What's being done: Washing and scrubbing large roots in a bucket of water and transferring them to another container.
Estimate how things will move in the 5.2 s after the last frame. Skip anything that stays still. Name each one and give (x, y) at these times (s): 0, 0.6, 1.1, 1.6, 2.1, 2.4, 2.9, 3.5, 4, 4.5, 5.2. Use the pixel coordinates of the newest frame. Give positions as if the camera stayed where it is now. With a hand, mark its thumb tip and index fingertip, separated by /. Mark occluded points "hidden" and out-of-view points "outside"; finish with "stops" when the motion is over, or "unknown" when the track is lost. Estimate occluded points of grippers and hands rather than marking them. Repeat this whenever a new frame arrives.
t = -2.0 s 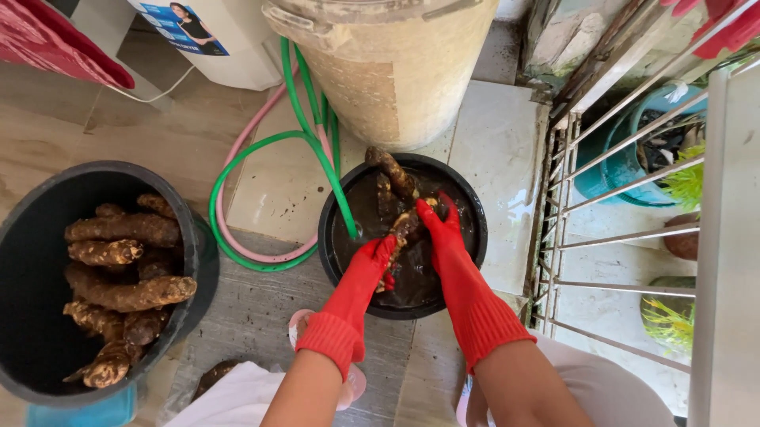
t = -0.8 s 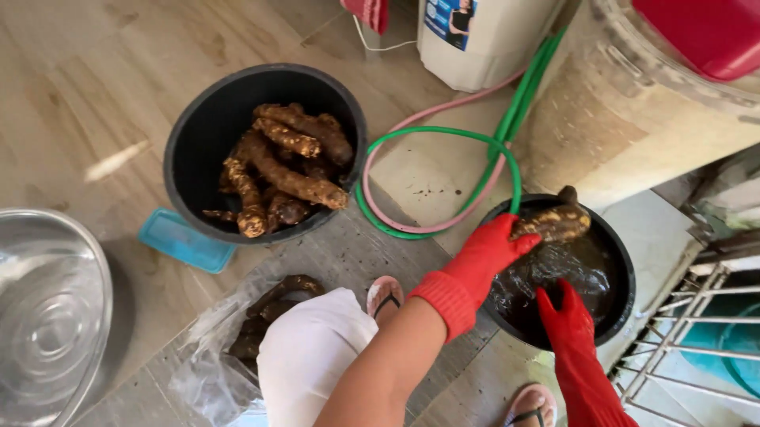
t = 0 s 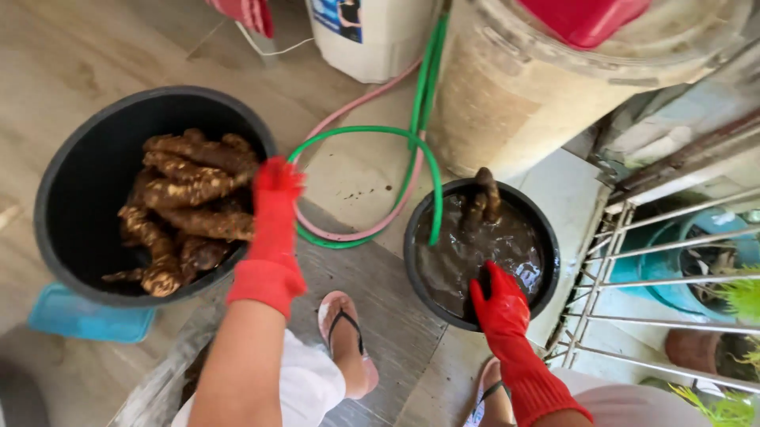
long curved dark brown root: (473, 215) (473, 215) (482, 223) (484, 209) (479, 217) (470, 230) (474, 221) (481, 229) (475, 239) (488, 235) (485, 236)
left hand: (278, 169)/(281, 167) (483, 238)/(456, 221) (510, 224)/(482, 212) (529, 215)/(511, 187) (503, 199)/(500, 165) (535, 189)/(519, 201) (513, 196)/(507, 180) (498, 231)/(486, 202) (511, 236)/(501, 230) (507, 242)/(483, 223) (437, 200)/(447, 203)
right hand: (474, 284)/(490, 264) (467, 284)/(490, 264) (459, 271)/(486, 242) (448, 269)/(460, 231) (447, 269)/(461, 242) (450, 289)/(456, 250) (443, 274)/(463, 247) (444, 292)/(456, 260) (437, 296)/(446, 266) (452, 285)/(462, 258) (465, 290)/(477, 263)

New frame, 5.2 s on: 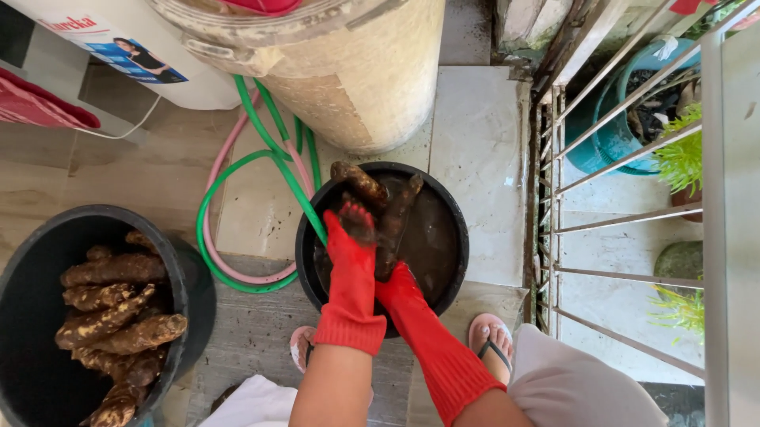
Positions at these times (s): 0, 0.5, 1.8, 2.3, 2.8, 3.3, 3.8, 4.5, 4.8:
long curved dark brown root: (394, 225) (366, 222) (368, 239) (374, 237) (391, 228) (380, 223) (369, 233) (372, 238) (383, 227)
left hand: (334, 209)/(349, 204) (372, 192)/(339, 174) (390, 211)/(377, 210) (400, 204)/(377, 199) (351, 211)/(353, 207) (391, 211)/(368, 181) (382, 209)/(362, 189) (382, 213)/(374, 207) (404, 243)/(375, 228)
right hand: (385, 302)/(396, 260) (349, 308)/(366, 258) (358, 316)/(354, 275) (357, 310)/(359, 273) (359, 290)/(392, 259) (354, 300)/(381, 259) (353, 307)/(369, 266) (357, 309)/(377, 269) (360, 283)/(386, 256)

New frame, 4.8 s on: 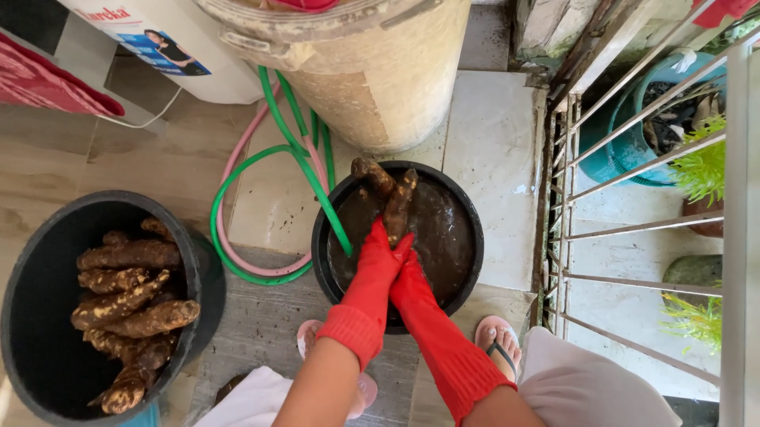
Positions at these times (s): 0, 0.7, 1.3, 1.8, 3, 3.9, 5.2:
long curved dark brown root: (395, 217) (403, 210) (420, 183) (420, 184) (438, 187) (417, 212) (430, 192)
left hand: (415, 233)/(387, 218) (399, 243)/(380, 224) (402, 206)/(393, 191) (363, 209)/(388, 208) (367, 197)/(378, 199) (383, 231)/(383, 233) (382, 209)/(386, 212)
right hand: (371, 269)/(397, 246) (386, 216)/(403, 227) (388, 175)/(421, 190) (412, 165)/(417, 164) (436, 155)/(453, 142) (397, 203)/(419, 180) (397, 197)/(412, 171)

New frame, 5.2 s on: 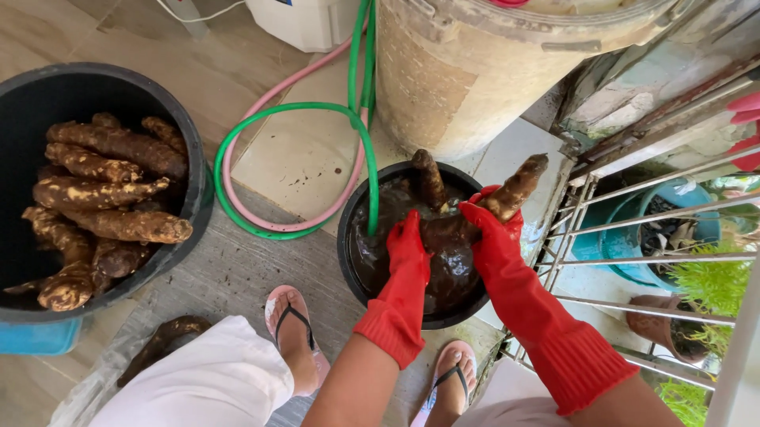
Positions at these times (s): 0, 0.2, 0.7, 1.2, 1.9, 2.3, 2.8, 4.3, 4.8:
long curved dark brown root: (481, 216) (478, 216) (484, 217) (488, 213) (484, 221) (484, 220) (467, 230) (489, 217) (480, 211)
left hand: (420, 213)/(418, 217) (416, 215)/(425, 218) (420, 207)/(421, 214) (430, 220)/(426, 218) (430, 220)/(431, 231) (435, 225)/(433, 236) (388, 228)/(389, 235) (432, 215)/(438, 222) (438, 225)/(439, 229)
right hand: (461, 209)/(483, 192) (469, 211)/(485, 189) (472, 204)/(492, 188) (481, 190)/(502, 179) (467, 203)/(487, 190) (468, 202)/(488, 188) (460, 220)/(478, 202) (491, 197)/(511, 185) (466, 193)/(493, 176)

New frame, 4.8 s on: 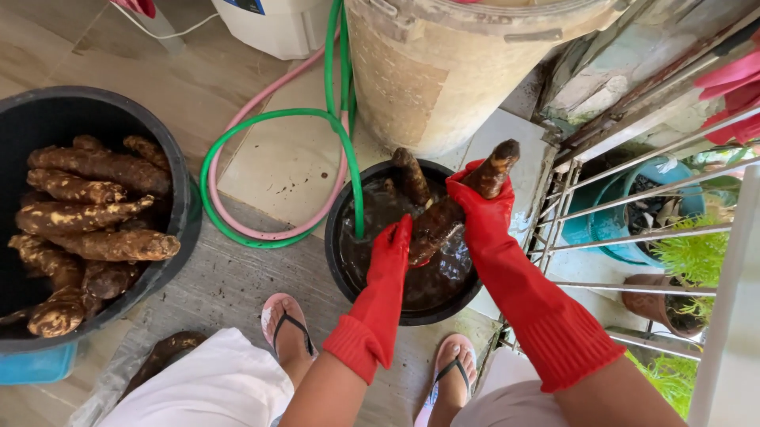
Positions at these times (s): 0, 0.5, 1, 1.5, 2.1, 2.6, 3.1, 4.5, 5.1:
long curved dark brown root: (461, 204) (473, 181) (486, 188) (486, 188) (472, 200) (466, 200) (468, 196) (470, 199) (468, 191)
left hand: (421, 220)/(423, 225) (426, 213)/(422, 197) (436, 212)/(426, 196) (417, 210)/(421, 210) (397, 226)/(394, 216) (442, 209)/(440, 191) (426, 195)/(430, 215) (429, 193)/(434, 220) (447, 228)/(427, 196)
right hand: (445, 187)/(470, 169) (465, 172)/(484, 154) (472, 176)/(478, 159) (472, 187)/(482, 162) (449, 201)/(462, 182) (439, 196)/(456, 183) (446, 192)/(460, 177) (454, 190)/(456, 174) (473, 167)/(471, 163)

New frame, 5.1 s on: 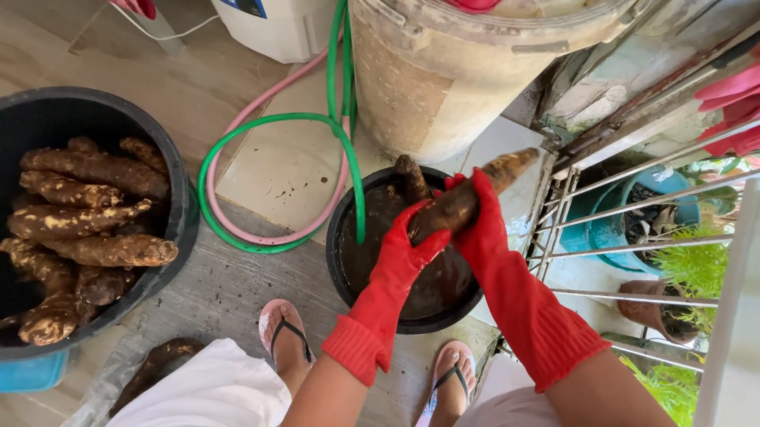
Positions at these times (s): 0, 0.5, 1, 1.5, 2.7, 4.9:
long curved dark brown root: (469, 199) (462, 197) (469, 198) (476, 200) (477, 207) (472, 239)
left hand: (448, 236)/(427, 203) (414, 214)/(411, 212) (412, 203)/(428, 197) (407, 222)/(405, 218) (408, 233)/(407, 228) (422, 222)/(420, 219)
right hand: (475, 175)/(472, 171) (441, 193)/(457, 182) (471, 182)/(463, 171) (477, 191)/(473, 178) (482, 193)/(475, 181) (452, 248)/(444, 228)

